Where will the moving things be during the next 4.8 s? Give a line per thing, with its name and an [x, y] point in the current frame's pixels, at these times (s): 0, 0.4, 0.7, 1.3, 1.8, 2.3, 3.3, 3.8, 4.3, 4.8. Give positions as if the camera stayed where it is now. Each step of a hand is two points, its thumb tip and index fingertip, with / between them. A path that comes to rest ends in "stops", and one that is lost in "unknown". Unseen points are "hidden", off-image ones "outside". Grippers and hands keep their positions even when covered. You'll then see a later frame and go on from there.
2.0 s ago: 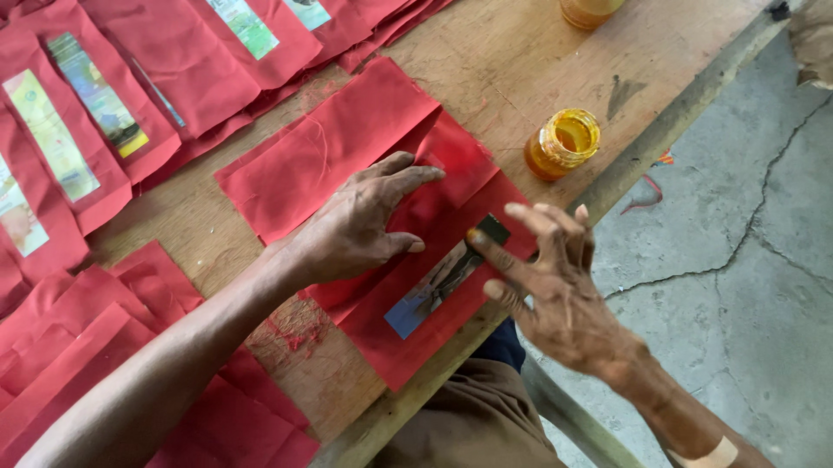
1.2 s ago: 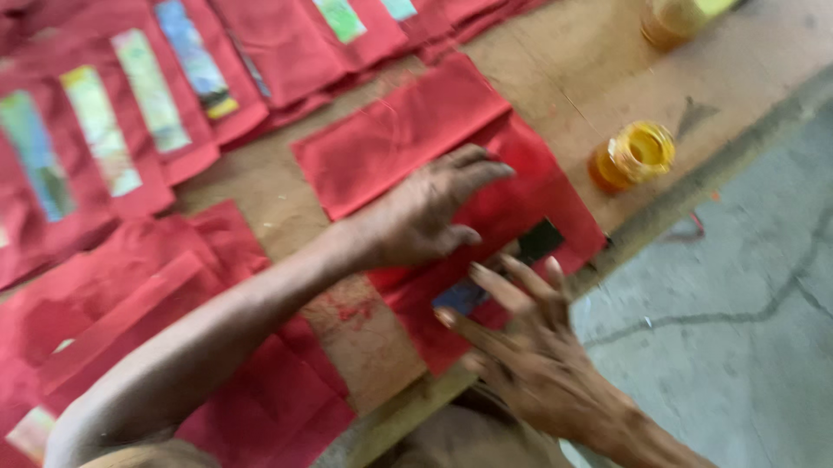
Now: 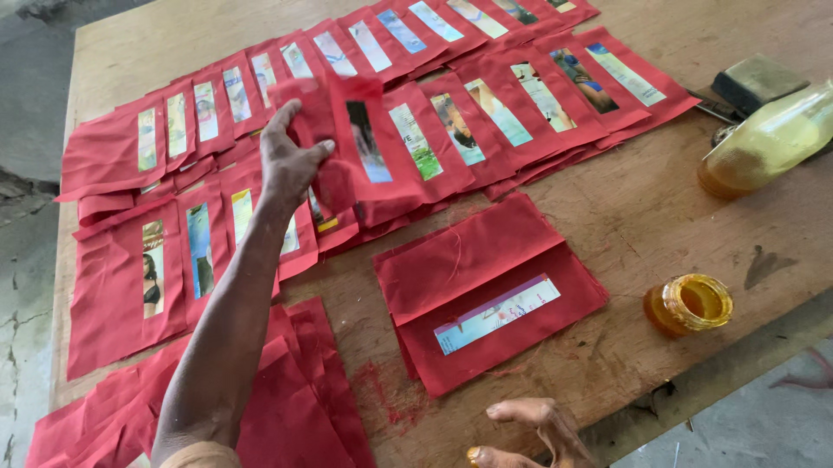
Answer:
red fabric piece with dark blue-grey strip: [349, 143] [365, 165] stops
red fabric piece with pale blue and purple strip: [489, 294] [489, 294] [489, 294] [489, 294] [499, 305] [505, 308] outside [529, 459] [606, 455] [578, 385]
left hand: [333, 144]/[299, 100] [344, 128]/[301, 94] [324, 136]/[271, 111] [474, 243]/[473, 231] [485, 244]/[491, 215] [493, 269]/[501, 260] [310, 338]/[293, 269] [466, 441]/[534, 435] [567, 416]/[616, 342] [544, 354]/[567, 285]
right hand: [480, 465]/[476, 454] outside/[483, 450] outside/[503, 450] [549, 427]/[547, 392] [587, 317]/[622, 258] [613, 230]/[612, 186] [558, 197]/[575, 156] [717, 363]/[720, 290] [744, 350]/[729, 284] [812, 356]/outside

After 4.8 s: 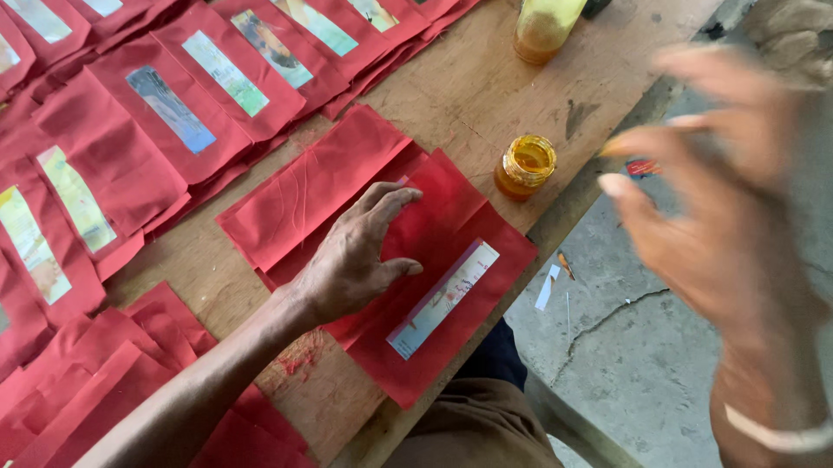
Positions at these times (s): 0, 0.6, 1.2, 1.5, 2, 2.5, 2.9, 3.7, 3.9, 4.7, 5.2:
red fabric piece with pale blue and purple strip: [427, 279] [423, 285] [428, 285] [428, 285] [426, 284] [431, 280] [434, 276] outside outside [92, 136] [92, 136]
left hand: [415, 268]/[416, 194] [412, 274]/[416, 199] [413, 274]/[415, 199] [413, 274]/[415, 200] [411, 274]/[414, 200] [413, 272]/[414, 196] [409, 275]/[421, 233] [21, 86]/outside outside [48, 141]/outside [193, 144]/[176, 116]
right hand: [604, 191]/[623, 165] [490, 344]/[494, 245] [452, 429]/[414, 333] [467, 366]/[461, 299] [476, 310]/[458, 256] [427, 380]/[404, 337] [441, 399]/[420, 361] [380, 395]/[354, 382] [384, 385]/[364, 367] [415, 372]/[385, 359] [414, 370]/[399, 333]

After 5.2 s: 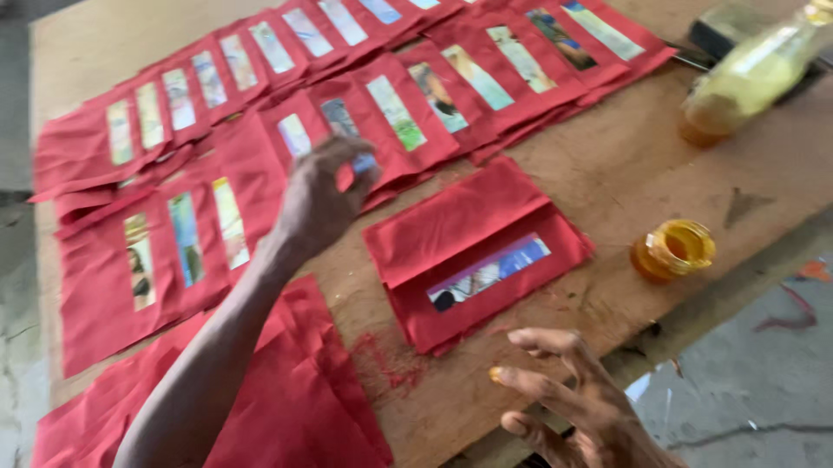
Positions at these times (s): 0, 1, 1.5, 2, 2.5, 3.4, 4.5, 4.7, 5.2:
red fabric piece with black-spotted blue strip: [479, 256] [513, 266] [523, 266] [531, 342] [461, 429] [628, 446] [542, 345] [538, 345] [522, 342]
left hand: [375, 173]/[369, 150] [494, 212]/[490, 200] [502, 238]/[512, 227] [411, 318]/[446, 304] [410, 383]/[393, 322] [592, 414]/[659, 335] [542, 329]/[582, 263] stops
right hand: [513, 422]/[507, 380] [592, 287]/[616, 235] [595, 162]/[584, 146] [552, 160]/[561, 147] [581, 170]/[592, 123] [748, 305]/[736, 234] [602, 440]/[626, 332] [585, 451]/[603, 338] outside/[510, 389]

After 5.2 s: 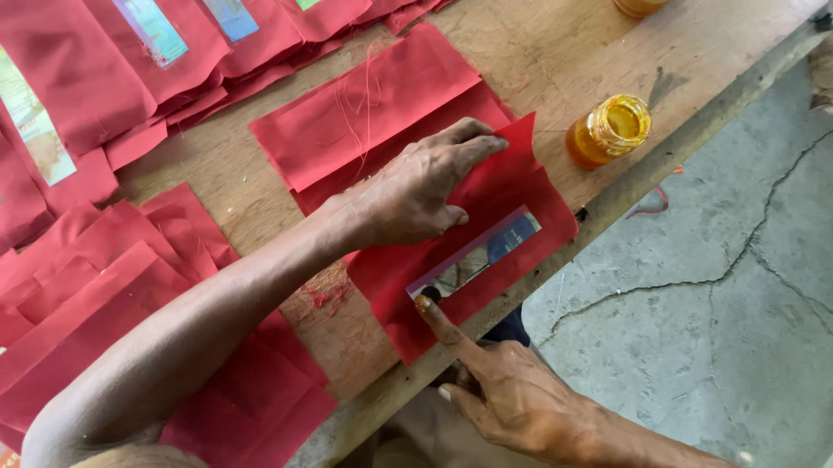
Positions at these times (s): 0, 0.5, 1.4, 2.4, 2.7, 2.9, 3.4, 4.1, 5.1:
red fabric piece with black-spotted blue strip: [462, 239] [457, 243] [462, 241] outside outside outside outside [34, 17] [81, 10]
red fabric piece with yellow-tipped strip: [377, 130] [377, 130] [377, 130] [377, 130] [377, 130] [377, 130] [377, 130] [377, 130] [432, 146]
left hand: [463, 219]/[506, 144] [462, 210]/[496, 159] [428, 213]/[460, 193] [74, 59]/outside outside outside outside [19, 41]/outside [416, 84]/[421, 64]
right hand: [449, 394]/[431, 293] [516, 287]/[521, 222] [434, 345]/[415, 295] [434, 317]/[427, 313] [403, 332]/[394, 325] [404, 331]/[395, 323] [416, 328]/[406, 312] [424, 312]/[421, 302] [524, 226]/[533, 172]

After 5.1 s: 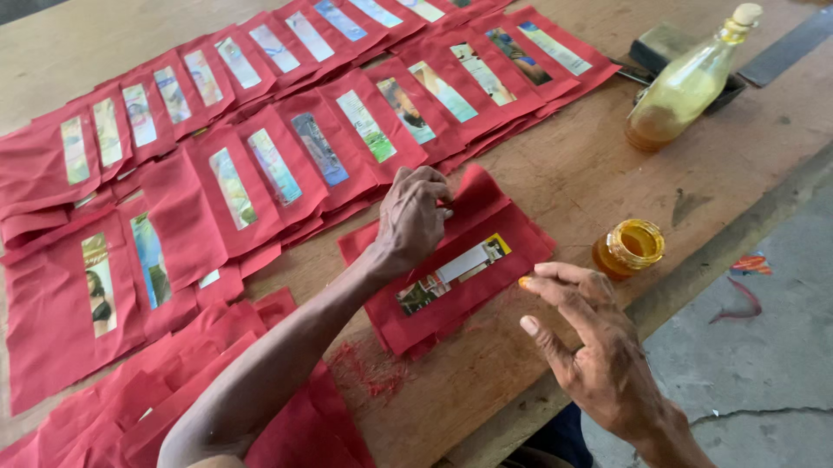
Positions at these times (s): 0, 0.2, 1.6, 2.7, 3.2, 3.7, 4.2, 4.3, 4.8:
red fabric piece with yellow-tipped strip: [444, 260] [454, 259] [453, 336] outside [540, 358] [517, 332] [507, 328] stops
left hand: [447, 210]/[450, 196] [453, 218]/[445, 202] [319, 310]/[331, 247] outside [509, 330]/[545, 277] [491, 304]/[522, 253] stops
right hand: [525, 323]/[527, 277] [543, 279]/[560, 227] [523, 191]/[537, 157] [650, 288]/[645, 233] [676, 291]/[672, 265] [596, 427]/[608, 314] [564, 418]/[563, 326] [553, 437]/[543, 343] [526, 454]/[511, 392]

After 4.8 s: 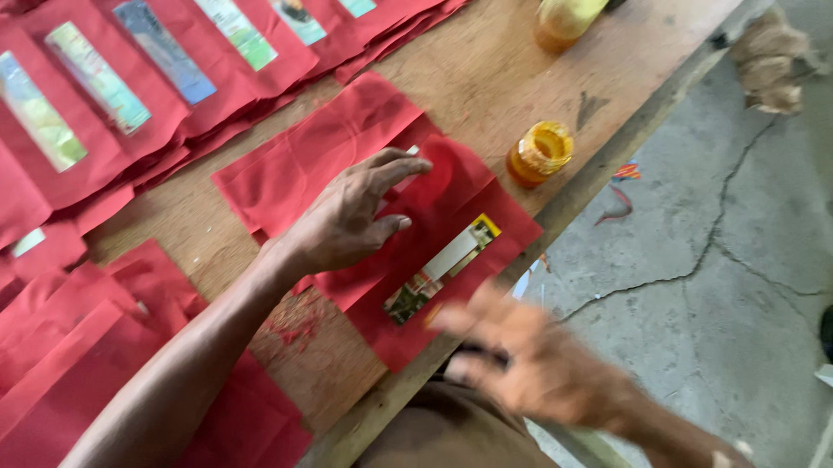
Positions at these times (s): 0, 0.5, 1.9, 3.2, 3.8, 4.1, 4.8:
red fabric piece with yellow-tipped strip: [427, 254] [428, 251] [427, 252] [421, 248] [416, 256] [414, 265] outside
left hand: [407, 222]/[430, 165] [414, 226]/[436, 164] [403, 229]/[433, 174] [401, 228]/[433, 181] [391, 225]/[419, 208] [441, 271]/[451, 254] outside
right hand: [451, 372]/[433, 316] [555, 205]/[547, 139] [478, 348]/[453, 242] [476, 344]/[423, 277] [527, 292]/[486, 225] [502, 331]/[475, 258] [451, 318]/[417, 292]

